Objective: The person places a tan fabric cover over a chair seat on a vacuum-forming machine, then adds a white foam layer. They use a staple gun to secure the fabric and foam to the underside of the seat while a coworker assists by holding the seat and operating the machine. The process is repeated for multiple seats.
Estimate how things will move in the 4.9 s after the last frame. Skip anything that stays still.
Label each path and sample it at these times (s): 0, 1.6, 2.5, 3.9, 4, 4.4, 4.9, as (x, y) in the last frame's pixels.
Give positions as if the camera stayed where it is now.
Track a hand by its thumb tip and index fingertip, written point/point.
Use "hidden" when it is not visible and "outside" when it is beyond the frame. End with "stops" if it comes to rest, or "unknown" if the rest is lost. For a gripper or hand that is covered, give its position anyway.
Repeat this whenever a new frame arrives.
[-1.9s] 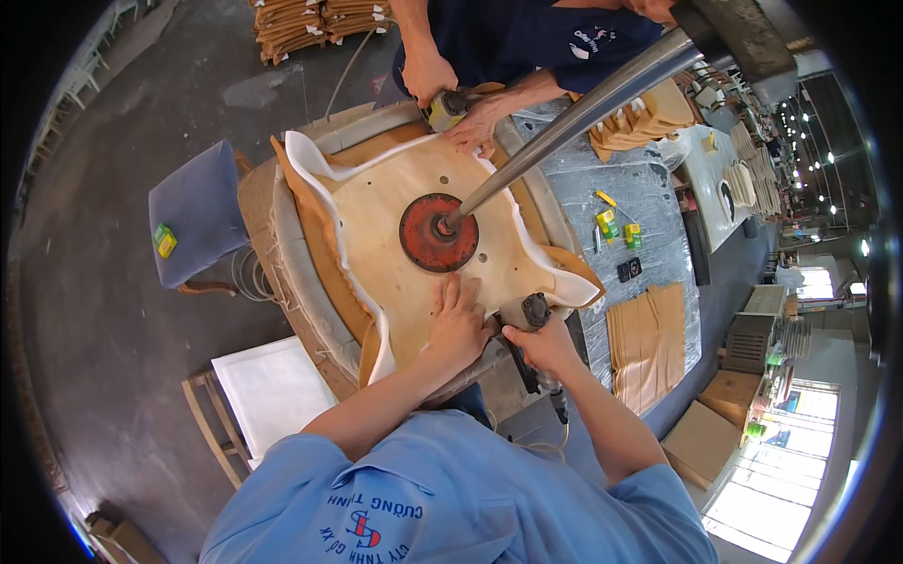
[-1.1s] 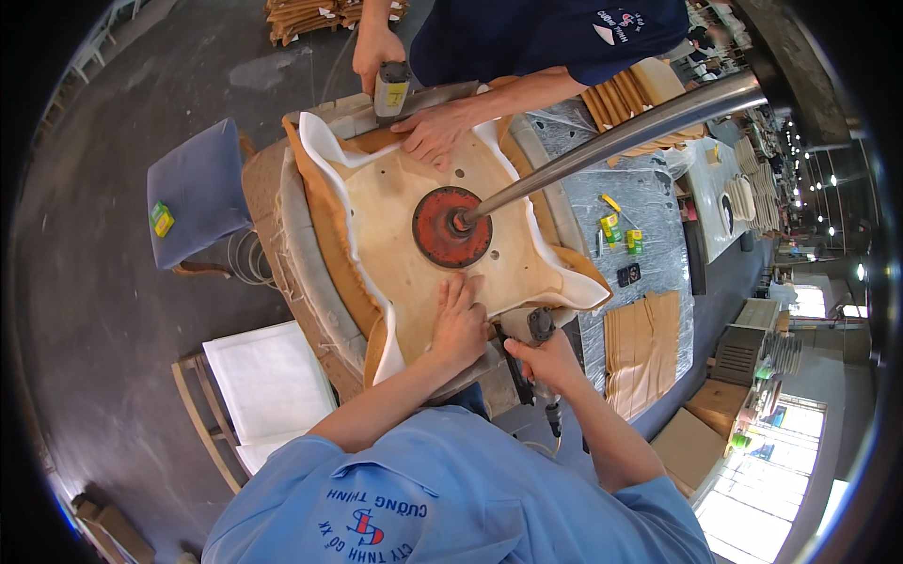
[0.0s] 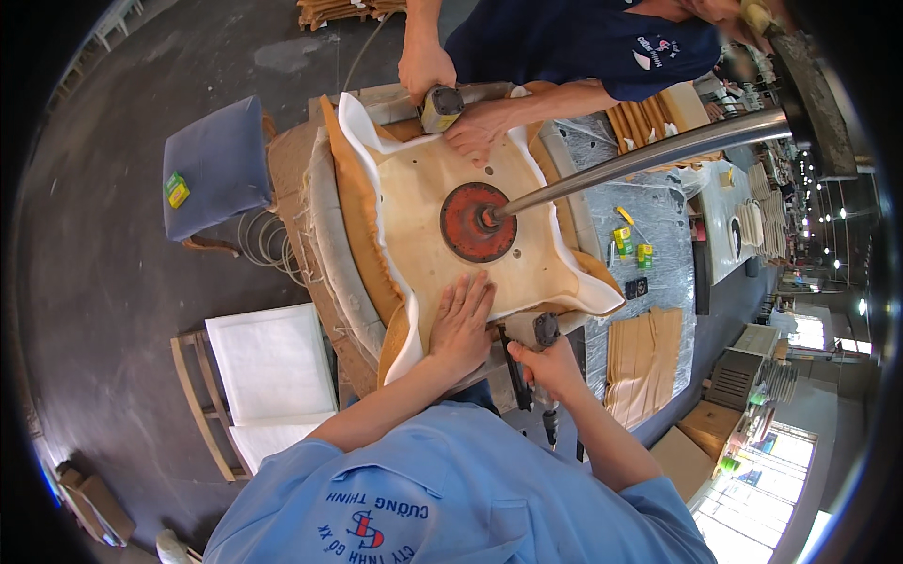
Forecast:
grey pneumatic staple gun: (531, 337) (581, 393) (600, 319) hidden hidden (610, 318) (610, 318)
left hand: (491, 330)/(489, 285) (488, 366)/(505, 328) (470, 368)/(490, 330) (472, 330)/(466, 304) (471, 332)/(466, 306) (472, 335)/(469, 311) (477, 344)/(479, 324)
right hand: (509, 344)/(515, 346) (562, 384)/(566, 386) (604, 313)/(599, 313) (550, 240)/(566, 225) (549, 241)/(566, 227) (560, 243)/(571, 232) (566, 242)/(574, 233)

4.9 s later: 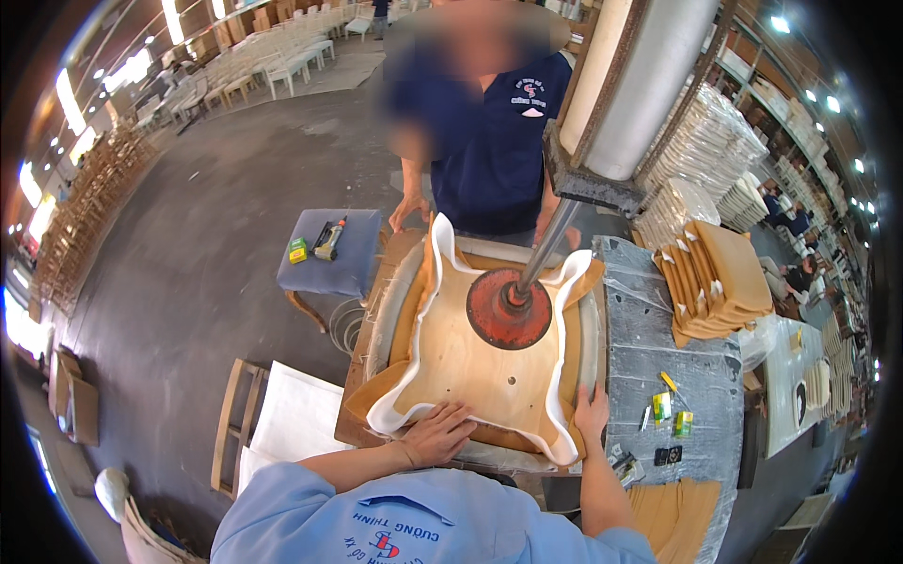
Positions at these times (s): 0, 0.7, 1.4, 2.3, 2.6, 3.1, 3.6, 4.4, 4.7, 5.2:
tan fabric sheet: (673, 520) (673, 520) (673, 520) (673, 520) (673, 520) (673, 520) (673, 520) (673, 520) (702, 525) (677, 507)
left hand: (468, 439)/(474, 424) (463, 453)/(464, 446) (462, 453)/(462, 445) (458, 449)/(457, 443) (453, 445)/(454, 438) (472, 444)/(477, 440) (548, 461)/(567, 447) (543, 446)/(563, 422) (531, 445)/(549, 417) (526, 460)/(536, 434)
right hand: (582, 383)/(595, 379) (585, 412)/(587, 404) (587, 414)/(588, 406) (581, 413)/(585, 408) (575, 415)/(582, 409) (574, 417)/(578, 411) (564, 421)/(568, 413) (600, 527)/(599, 527) (629, 518)/(623, 519) (676, 497)/(683, 488)

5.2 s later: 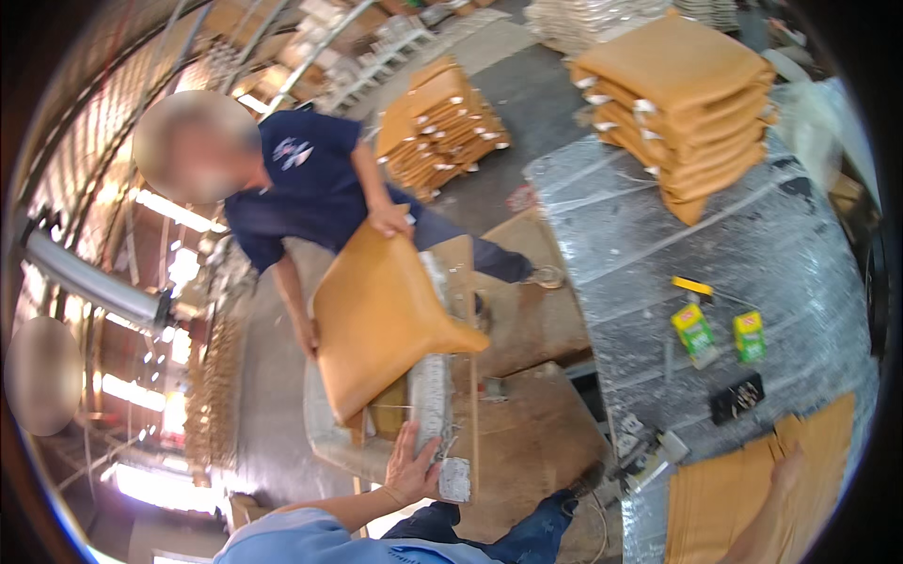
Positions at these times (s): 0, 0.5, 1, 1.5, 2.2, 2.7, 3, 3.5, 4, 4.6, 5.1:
tan fabric sheet: (755, 493) (748, 479) (781, 478) (779, 494) (774, 522) (782, 529) (788, 530) hidden (726, 522) (538, 463) (548, 448)
left hand: (437, 467)/(435, 439) (431, 476)/(437, 450) (436, 473)/(442, 448) (430, 477)/(439, 456) (428, 475)/(440, 458) (413, 478)/(425, 461) (406, 480)/(417, 465) (401, 474)/(410, 462) (386, 475)/(394, 462) (392, 460)/(399, 444) (460, 485)/(467, 479)
right hand: (781, 454)/(793, 436) (773, 449)/(785, 455) (722, 508)/(735, 511) (712, 528)/(719, 535) (708, 545)/(714, 547) (720, 558)/(721, 561) outside unknown

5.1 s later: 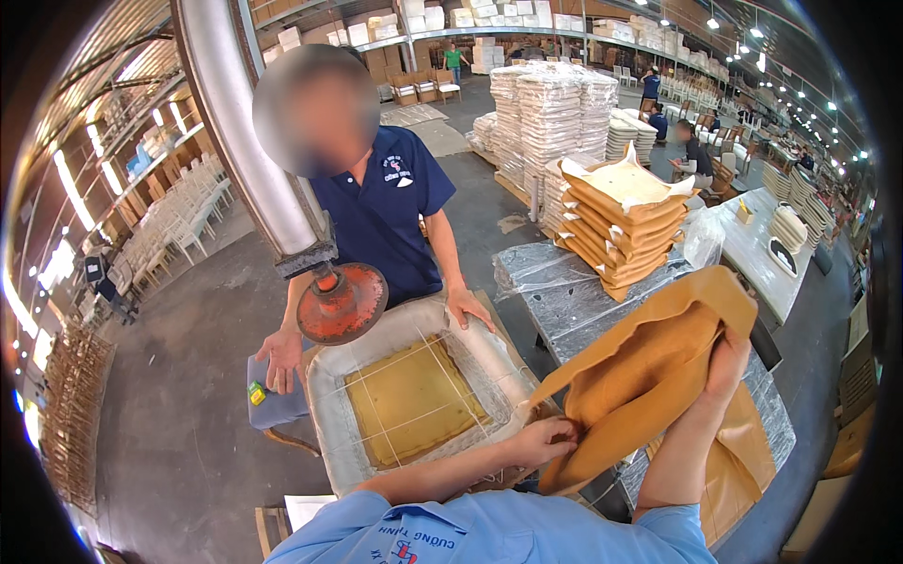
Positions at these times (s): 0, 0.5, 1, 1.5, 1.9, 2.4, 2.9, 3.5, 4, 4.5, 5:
tan fabric sheet: (642, 374) (643, 347) (617, 307) (533, 331) (521, 319) (533, 304) (544, 276) (560, 267) (486, 293) (439, 395) (404, 344)
left hand: (576, 448)/(576, 444) (610, 403)/(622, 359) (524, 423)/(533, 418) (402, 317)/(410, 317) (364, 292)/(356, 279) (330, 272)/(331, 258) (382, 241)/(390, 244) (378, 218)/(384, 222) (327, 271)/(338, 264) (319, 460)/(318, 455) (278, 379)/(264, 377)
right hand: (729, 309)/(716, 290) (715, 268)/(703, 237) (721, 161)/(717, 150) (684, 185)/(680, 176) (664, 177)/(645, 151) (669, 161)/(656, 164) (674, 134)/(677, 148) (654, 115)/(664, 123) (643, 298)/(640, 304) (576, 405)/(576, 424) (598, 270)/(593, 290)

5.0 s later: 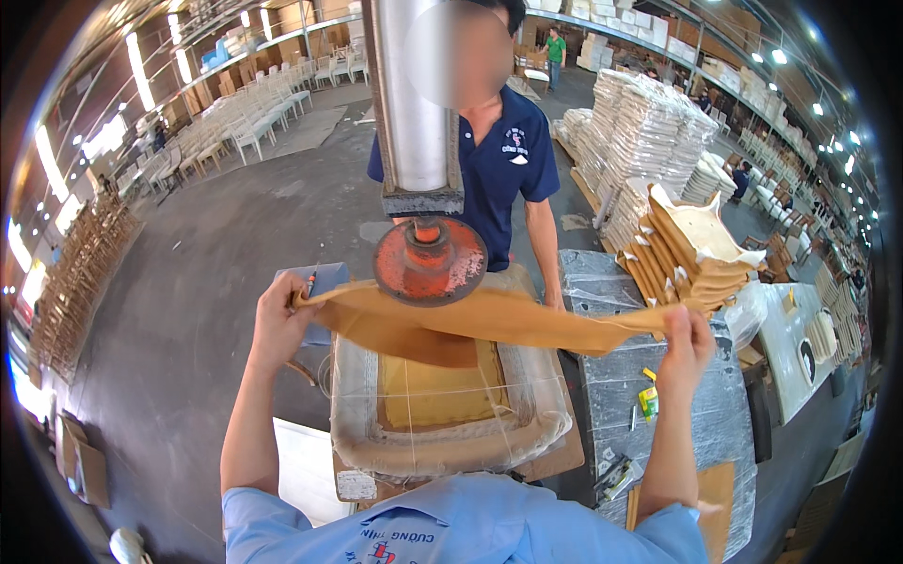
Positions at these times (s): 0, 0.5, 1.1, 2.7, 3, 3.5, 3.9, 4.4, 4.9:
tan fabric sheet: (473, 321) (474, 363) (454, 371) (447, 381) stops
left hand: (311, 313)/(297, 309) (296, 384)/(285, 380) (283, 395)/(267, 397) (362, 495)/(362, 488) (350, 441)/(335, 438) (332, 430)/(332, 440) (346, 425)/(335, 424) (478, 473)/(487, 447) (468, 471)/(493, 453)
right hand: (677, 312)/(664, 330) (681, 374)/(668, 388) (686, 368)/(672, 381) (579, 451)/(584, 446) (579, 442)/(578, 438) (574, 413)/(572, 414) (569, 419)/(573, 425) (503, 461)/(512, 420) (533, 405)/(542, 375)

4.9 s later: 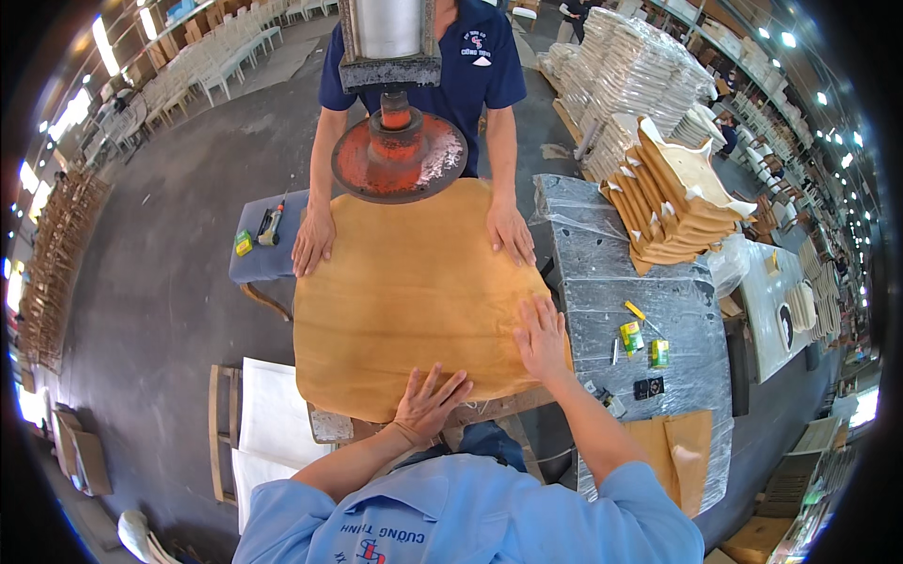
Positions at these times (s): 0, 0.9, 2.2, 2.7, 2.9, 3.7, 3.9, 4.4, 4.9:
tan fabric sheet: (420, 303) (420, 297) (435, 295) (448, 303) (447, 303) (438, 296) (425, 301) (401, 307) (397, 310)
left hand: (446, 404)/(471, 383) (403, 448)/(417, 423) (511, 305)/(521, 288) (523, 298)/(525, 291) (522, 300)/(522, 293) (510, 392)/(533, 362) (472, 412)/(491, 385) (423, 401)/(432, 411) (368, 403)/(381, 408)
right hand: (513, 331)/(522, 300) (522, 326)/(533, 299) (536, 368)/(534, 371) (541, 380)/(541, 385) (538, 380)/(534, 383) (499, 395)/(490, 400) (502, 410)/(497, 418) (473, 422)/(465, 413) (474, 413)/(473, 406)

